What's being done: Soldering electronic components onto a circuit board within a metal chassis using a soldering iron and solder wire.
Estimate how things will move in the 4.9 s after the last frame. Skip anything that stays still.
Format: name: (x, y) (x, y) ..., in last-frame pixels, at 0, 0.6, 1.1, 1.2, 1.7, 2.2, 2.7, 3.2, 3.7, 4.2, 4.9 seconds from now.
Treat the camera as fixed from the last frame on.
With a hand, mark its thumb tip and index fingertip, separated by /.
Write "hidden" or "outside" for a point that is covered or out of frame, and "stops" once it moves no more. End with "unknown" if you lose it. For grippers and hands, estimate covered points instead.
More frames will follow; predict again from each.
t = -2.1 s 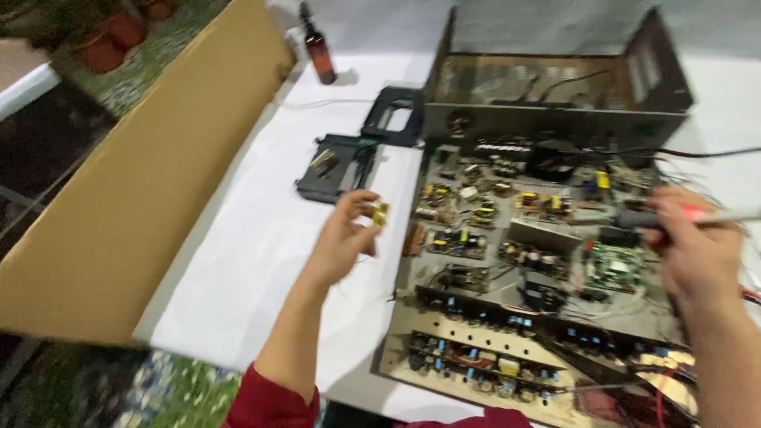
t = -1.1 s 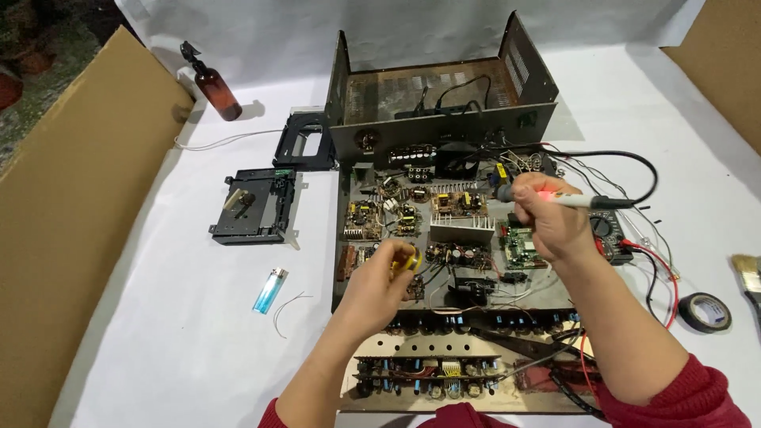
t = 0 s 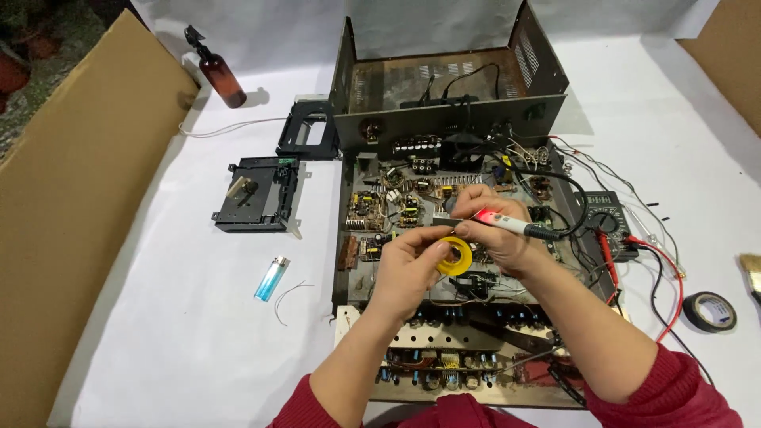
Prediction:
white and grey soldering iron with red light: (487, 216) (493, 224) (503, 212) (497, 214) (462, 259) (465, 261) (488, 220) (516, 187) (513, 169) (489, 207) (513, 167)
yellow spool of solder wire: (452, 256) (411, 284) (385, 275) (390, 278) (418, 277) (396, 282) (361, 275) (361, 255) (360, 238) (366, 239) hidden
left hand: (448, 241)/(451, 227) (412, 266)/(418, 253) (386, 266)/(391, 252) (390, 270)/(397, 256) (419, 266)/(424, 255) (399, 271)/(403, 265) (362, 266)/(365, 256) (386, 247)/(394, 250) (365, 233)/(369, 231) (370, 240)/(375, 233) (383, 239)/(388, 238)
right hand: (451, 227)/(452, 214) (456, 237)/(463, 237) (471, 231)/(470, 216) (466, 233)/(466, 214) (431, 262)/(435, 256) (433, 256)/(446, 254) (459, 222)/(463, 224) (484, 197)/(494, 190) (483, 181)/(484, 184) (493, 224)/(505, 215) (481, 178)/(487, 187)

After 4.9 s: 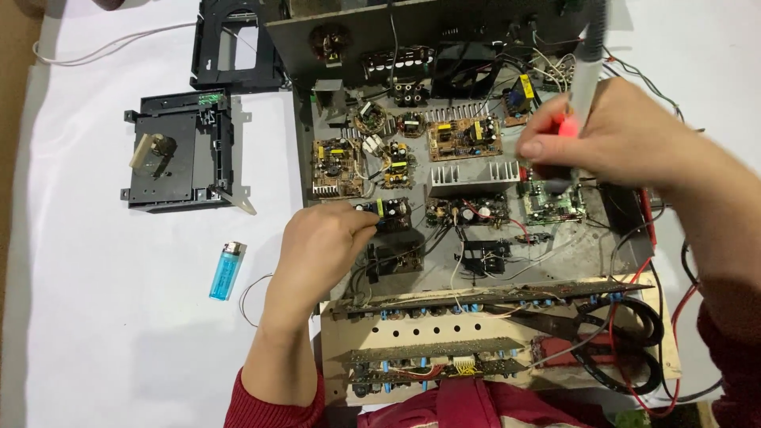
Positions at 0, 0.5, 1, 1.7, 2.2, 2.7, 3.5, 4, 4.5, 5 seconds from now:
white and grey soldering iron with red light: (571, 127) (482, 171) (466, 185) (467, 182) (467, 182) (467, 183) (467, 183) (483, 175) (491, 181) (469, 192)
left hand: (371, 228)/(377, 223) (376, 225)/(380, 221) (378, 223)/(382, 223) (381, 228)/(381, 227) (381, 230)/(379, 227) (380, 230)/(380, 225) (380, 229)/(379, 226) (370, 231)/(372, 224) (379, 244)/(383, 237) (386, 245)/(387, 242)
right hand: (519, 145)/(523, 153) (446, 186)/(448, 173) (440, 192)/(438, 191) (442, 185)/(441, 184) (442, 186)/(442, 185) (443, 187)/(443, 186) (444, 188)/(445, 189) (447, 183)/(451, 186) (458, 192)/(467, 197) (442, 198)/(446, 201)

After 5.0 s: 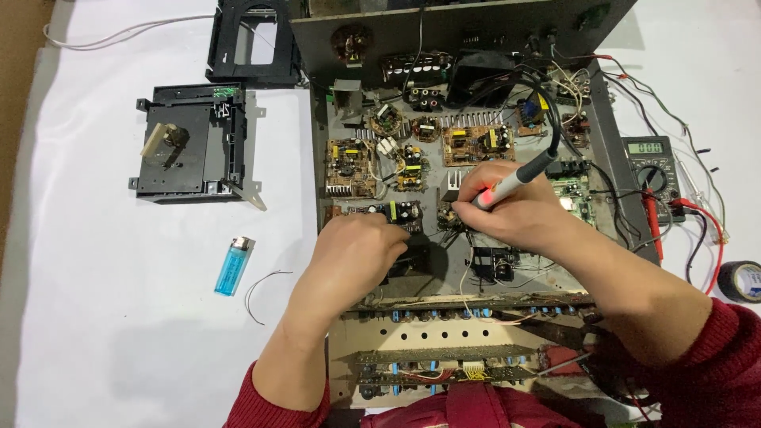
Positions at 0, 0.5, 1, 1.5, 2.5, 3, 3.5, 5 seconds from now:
white and grey soldering iron with red light: (487, 197) (483, 200) (482, 199) (547, 154) (543, 236) (548, 235) (541, 242) (550, 235)
left hand: (402, 246)/(402, 244) (404, 249)/(403, 242) (403, 249)/(402, 243) (400, 248)/(402, 239) (424, 258)/(425, 251) (422, 259)/(424, 253) (421, 259)/(419, 253) (444, 259)/(436, 265)
right hand: (460, 203)/(465, 205) (455, 205)/(460, 209) (454, 204)/(460, 208) (495, 173)/(510, 172) (506, 241)/(512, 233) (509, 236)/(515, 231) (502, 244)/(510, 237) (515, 235)/(521, 231)

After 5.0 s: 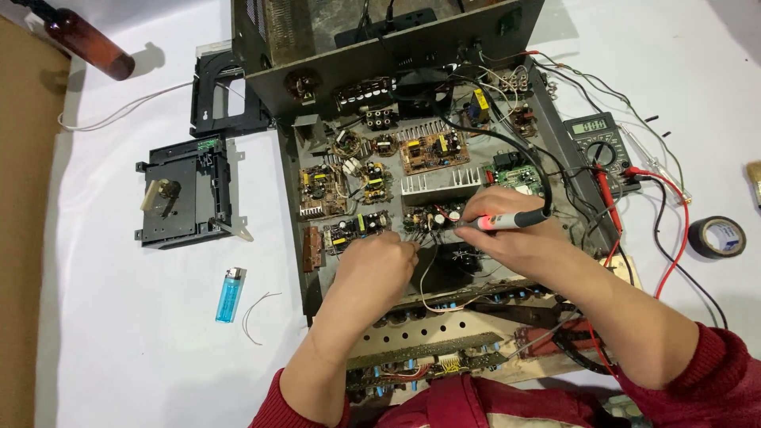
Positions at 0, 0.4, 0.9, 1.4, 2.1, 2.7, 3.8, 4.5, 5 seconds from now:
white and grey soldering iron with red light: (486, 222) (483, 224) (485, 224) (486, 224) (500, 221) (555, 189) (525, 220) (526, 221) (532, 218)
left hand: (406, 260)/(402, 267) (405, 260)/(402, 267) (404, 261)/(402, 267) (403, 260)/(402, 267) (408, 265)/(406, 270) (415, 261)/(416, 268) (424, 267)/(431, 263) (423, 269)/(430, 266) (418, 264)/(425, 264)
right hand: (456, 227)/(461, 223) (454, 229)/(458, 225) (454, 228)/(458, 223) (456, 224)/(460, 225) (462, 223)/(471, 223) (515, 193)/(520, 195) (499, 215)/(498, 217) (498, 216)/(498, 219) (502, 217)/(503, 220)

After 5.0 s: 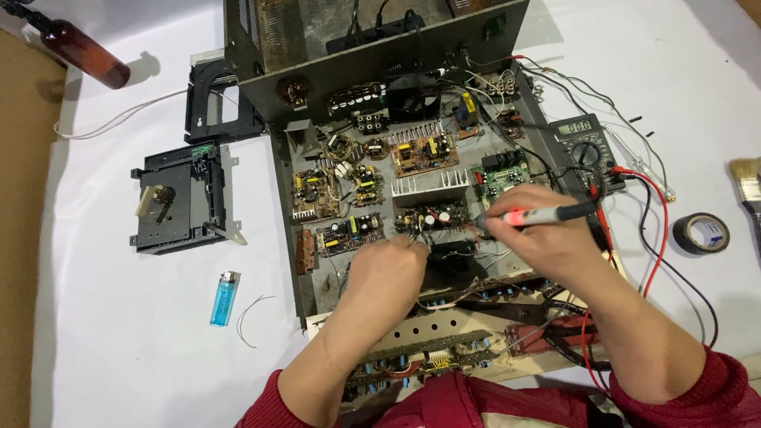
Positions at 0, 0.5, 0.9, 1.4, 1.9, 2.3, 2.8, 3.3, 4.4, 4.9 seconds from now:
white and grey soldering iron with red light: (515, 218) (533, 217) (529, 219) (526, 222) (524, 221) (524, 222) (523, 222) (524, 221) (523, 226) (529, 226)
left hand: (407, 265)/(414, 264) (421, 260)/(429, 266) (426, 258)/(431, 262) (426, 259)/(432, 263) (427, 258)/(431, 264) (426, 258)/(428, 266) (428, 257)/(428, 267) (431, 258)/(429, 268) (430, 258)/(430, 264) (430, 258)/(433, 260)
right hand: (486, 216)/(487, 220) (504, 217)/(504, 216) (504, 217)/(503, 218) (500, 219)/(499, 219) (495, 220)/(497, 218) (496, 220)/(498, 223) (497, 219)/(497, 222) (496, 219)/(496, 220) (495, 223)/(495, 225) (501, 218)/(499, 222)

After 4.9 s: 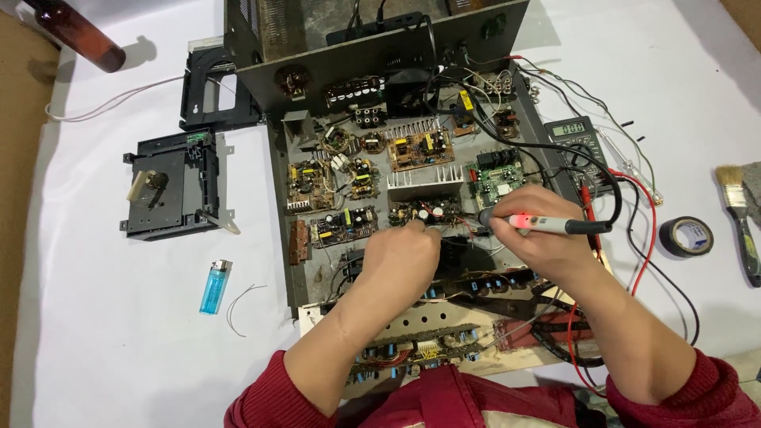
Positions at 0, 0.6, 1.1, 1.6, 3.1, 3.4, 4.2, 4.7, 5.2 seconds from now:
white and grey soldering iron with red light: (521, 221) (522, 222) (511, 222) (512, 222) (536, 220) (535, 213) (525, 214) (467, 190) (464, 194)
left hand: (423, 251)/(425, 253) (432, 246)/(426, 254) (430, 249)/(424, 255) (430, 251)/(425, 255) (418, 239)/(417, 239) (389, 229)/(391, 221) (390, 216)/(392, 209) (380, 214)/(381, 217) (379, 220)/(382, 224)
right hand: (493, 212)/(492, 216) (494, 215)/(493, 216) (486, 218)/(486, 216) (485, 218)/(484, 216) (502, 209)/(506, 207) (500, 208)/(509, 203) (491, 212)/(497, 202) (440, 192)/(443, 188) (440, 193)/(440, 194)

